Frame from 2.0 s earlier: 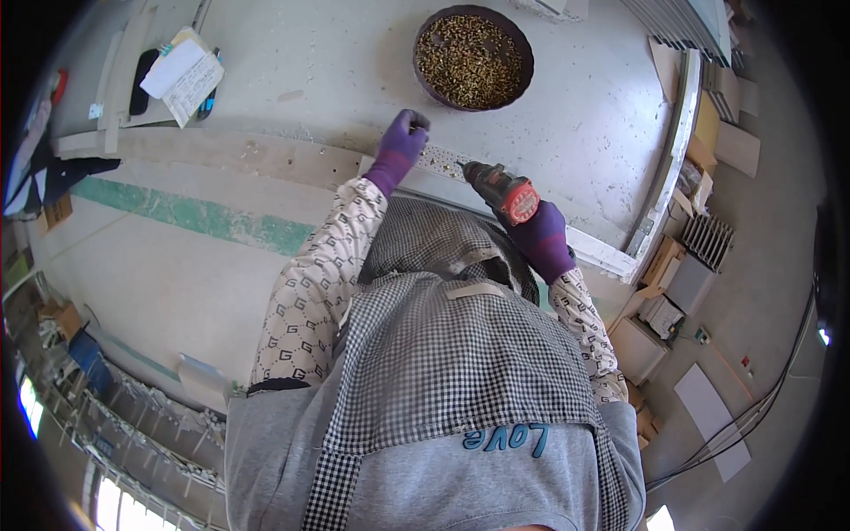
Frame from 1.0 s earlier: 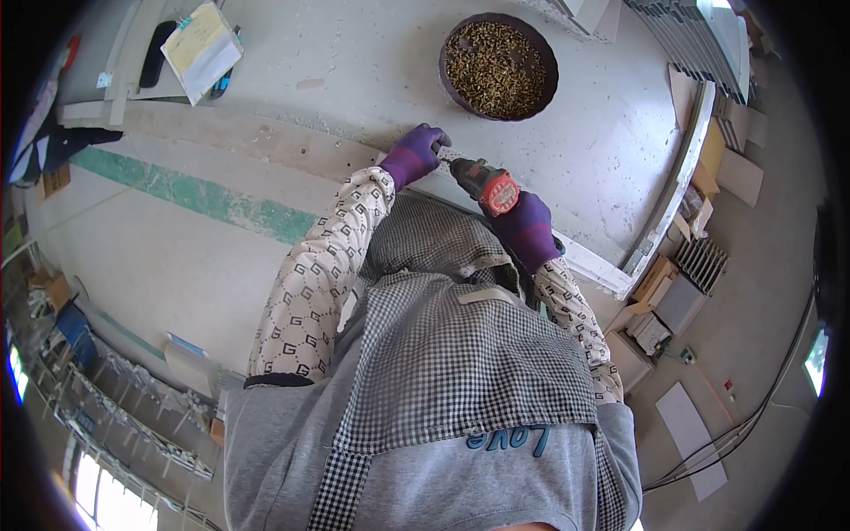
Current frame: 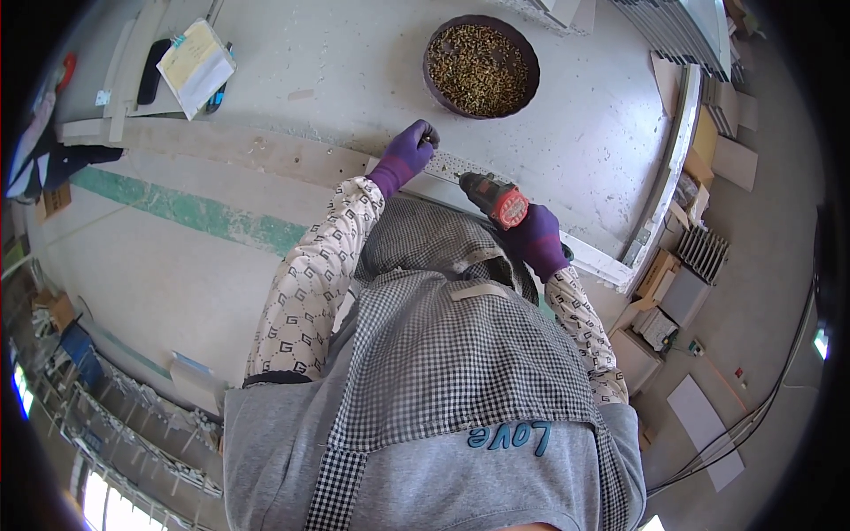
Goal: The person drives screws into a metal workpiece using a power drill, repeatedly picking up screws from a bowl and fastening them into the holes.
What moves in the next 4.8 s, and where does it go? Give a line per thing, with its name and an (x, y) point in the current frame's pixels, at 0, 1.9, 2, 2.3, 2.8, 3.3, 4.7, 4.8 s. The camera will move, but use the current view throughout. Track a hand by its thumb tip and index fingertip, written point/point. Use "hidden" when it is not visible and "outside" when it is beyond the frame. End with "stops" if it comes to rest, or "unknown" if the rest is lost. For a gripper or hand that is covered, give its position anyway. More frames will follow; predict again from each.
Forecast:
left hand: (432, 151)/(435, 143) (447, 174)/(449, 169) (449, 175)/(449, 169) (451, 160)/(447, 158) (448, 167)/(453, 163) (449, 169)/(453, 165) (457, 179)/(462, 172) (458, 179)/(464, 173)
right hand: (498, 221)/(512, 220) (496, 219)/(507, 217) (498, 222)/(508, 219) (508, 221)/(520, 224) (505, 223)/(516, 223) (501, 222)/(512, 222) (506, 227)/(519, 226) (511, 233)/(523, 232)

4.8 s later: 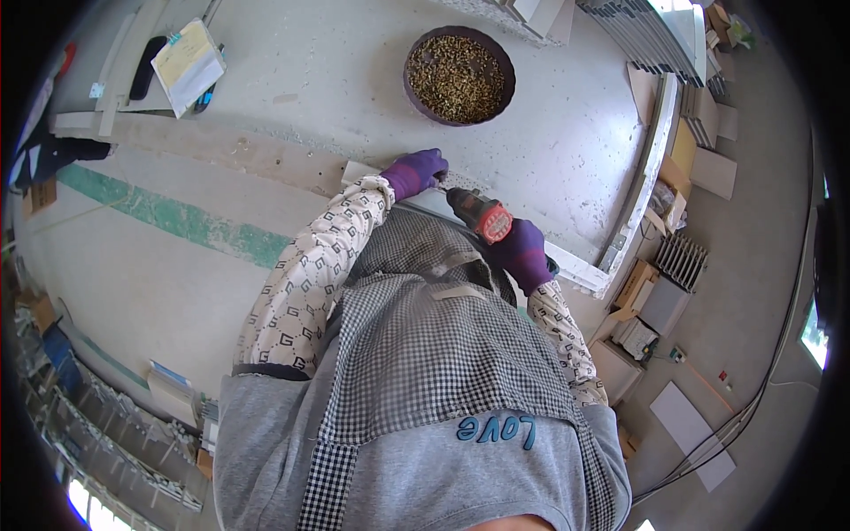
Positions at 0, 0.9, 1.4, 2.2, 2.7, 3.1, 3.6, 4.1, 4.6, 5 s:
red and black cordless drill: (481, 214) (469, 204) (483, 217) (492, 220) (494, 218) (491, 220) (492, 215) (508, 227) (500, 226) (496, 225)
left hand: (433, 187)/(438, 180) (436, 185)/(443, 179) (439, 190)/(445, 191) (452, 181)/(458, 182) (450, 185)/(454, 186) (449, 185)/(454, 186) (452, 192)/(457, 189) stops
right hand: (485, 238)/(497, 237) (473, 229)/(488, 234) (487, 240)/(501, 241) (492, 241)/(506, 247) (492, 240)/(504, 246) (491, 242)/(503, 246) (493, 237)/(505, 243) (504, 249)/(516, 251) (498, 247)/(509, 250) (497, 248)/(508, 254)

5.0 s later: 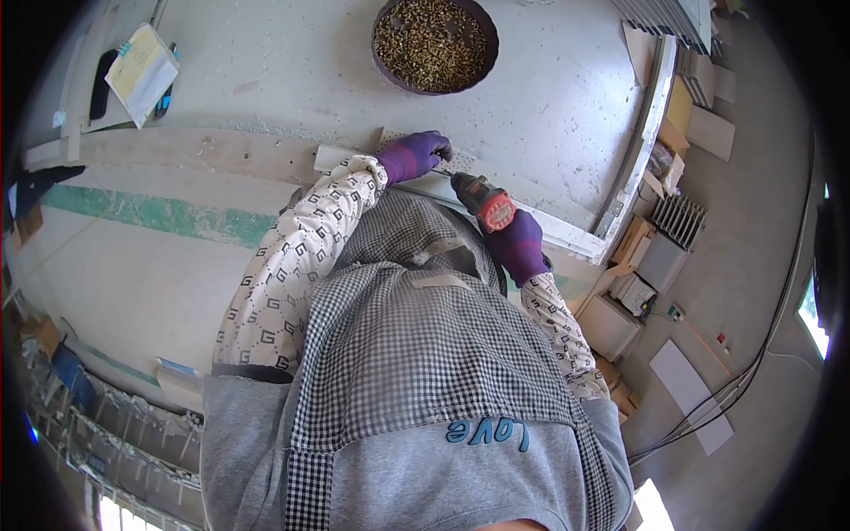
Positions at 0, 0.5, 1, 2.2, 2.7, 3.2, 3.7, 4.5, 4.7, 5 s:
red and black cordless drill: (483, 202) (491, 204) (549, 188) (594, 184) (594, 184) (594, 184) (594, 184) (585, 187) (579, 185) (576, 168)
narrow grey tile strip: (449, 161) (449, 161) (449, 161) (423, 150) (429, 163) (445, 149) (444, 180) stops
handful of brass screws: hidden hidden hidden hidden hidden hidden hidden (409, 27) (410, 37) (403, 48)
left hand: (438, 161)/(446, 157) (447, 173)/(452, 173) (453, 125)/(456, 129) (376, 128)/(374, 124) (367, 133)/(372, 119) (381, 127)/(389, 127) (436, 94)/(454, 69) (417, 24)/(426, 26) (410, 24)/(423, 23) (404, 43)/(411, 41)
right hand: (486, 222)/(498, 227) (488, 219)/(500, 221) (527, 199)/(535, 191) (461, 156)/(468, 160) (466, 166)/(470, 152) (465, 179)/(465, 163) (491, 211)/(492, 204) (520, 185)/(521, 180) (519, 171)/(532, 164) (532, 142)/(550, 139)

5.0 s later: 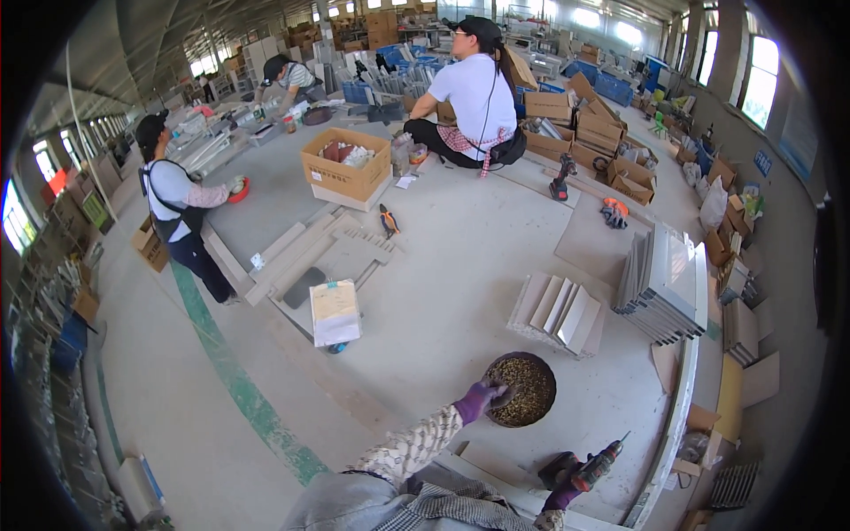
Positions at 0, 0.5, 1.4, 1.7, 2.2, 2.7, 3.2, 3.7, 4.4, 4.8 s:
red and black cordless drill: (594, 467) (545, 470) (527, 463) (531, 473) (530, 477) (523, 468) (524, 465) (520, 467) (517, 473) (529, 477)
narrow grey tile strip: (502, 466) (502, 466) hidden hidden (498, 457) (498, 461) (498, 458) (497, 456) (496, 455) (504, 446)
handful of brass screws: (499, 393) (478, 419) (491, 421) (494, 433) hidden hidden hidden hidden hidden (481, 450)
left hand: (501, 389)/(505, 389) (477, 407)/(486, 405) (499, 406)/(505, 417) (499, 415)/(512, 425) (475, 459)/(479, 450) (476, 465)/(485, 453) (475, 465)/(483, 454) (477, 464)/(485, 453) (478, 461)/(485, 450) (482, 446)/(491, 445)
right hand: (575, 464)/(590, 460) (540, 466)/(538, 466) (527, 470)/(529, 465) (531, 481)/(535, 473) (527, 515)/(537, 519) (518, 505)/(527, 509) (518, 504)/(527, 509) (516, 502)/(526, 508) (517, 503)/(528, 509) (524, 510)/(536, 512)

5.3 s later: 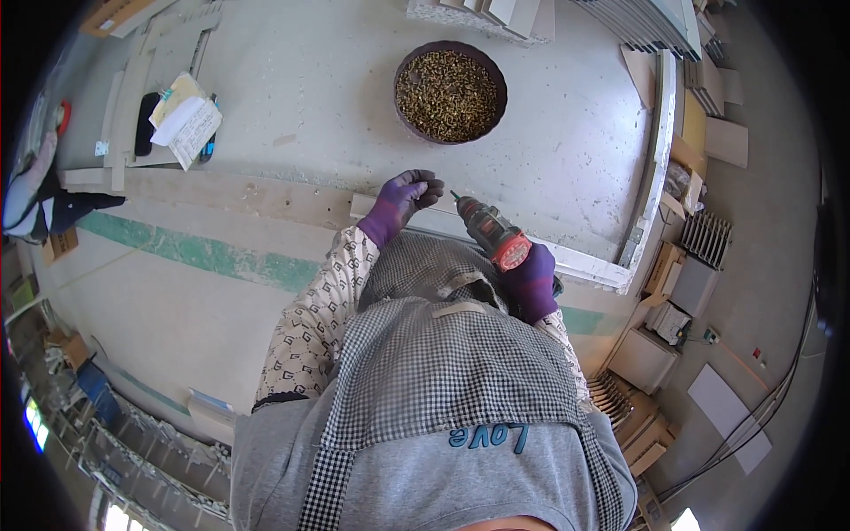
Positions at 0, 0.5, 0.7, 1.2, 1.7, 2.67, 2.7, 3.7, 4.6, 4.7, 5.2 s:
red and black cordless drill: (493, 232) (491, 236) (492, 236) (499, 235) (501, 236) (514, 252) (515, 252) (518, 252) (520, 243) (516, 242) (502, 237)
narrow grey tile strip: (449, 206) (449, 206) (449, 206) (449, 206) (449, 206) (449, 206) (449, 206) (449, 206) (449, 206) (460, 191) (460, 195)
handful of brass screws: (428, 191) (430, 199) (431, 198) (431, 196) (430, 191) hidden hidden (444, 205) hidden hidden hidden
left hand: (423, 185)/(431, 177) (434, 183)/(443, 185) (438, 182)/(446, 187) (438, 182)/(448, 188) (438, 178)/(446, 185) (451, 197)/(461, 198) (453, 198)/(463, 196) (456, 194)/(461, 190) (448, 191)/(452, 180) (443, 197)/(446, 180) (441, 207)/(447, 187)
right hand: (490, 256)/(507, 251) (483, 260)/(501, 245) (486, 261)/(502, 247) (496, 258)/(509, 252) (497, 261)/(507, 245) (505, 275)/(518, 259) (506, 275)/(519, 261) (511, 273)/(519, 259) (513, 267)/(522, 260) (512, 263)/(524, 262) (502, 258)/(517, 259)

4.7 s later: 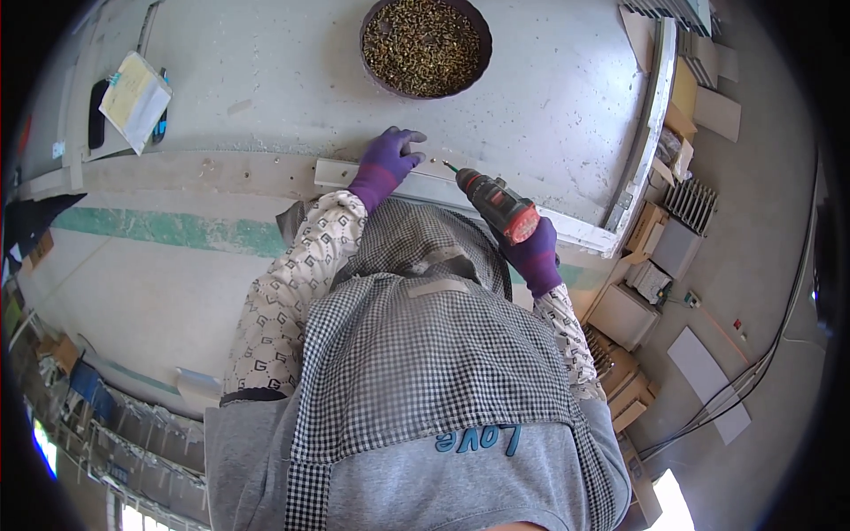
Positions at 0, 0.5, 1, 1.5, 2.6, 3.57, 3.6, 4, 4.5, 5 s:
red and black cordless drill: (498, 204) (483, 200) (482, 200) (478, 195) (512, 215) (502, 218) (502, 218) (511, 214) (488, 203) (486, 200)
handful of brass screws: hidden hidden hidden hidden (409, 146) (420, 161) (420, 161) (424, 156) hidden hidden
right hand: (494, 228)/(507, 226) (483, 223)/(499, 222) (482, 224)/(498, 222) (483, 216)/(494, 218) (502, 238)/(516, 232) (495, 245)/(502, 230) (495, 245)/(502, 230) (498, 240)/(503, 222) (490, 224)/(503, 224) (488, 222)/(502, 222)

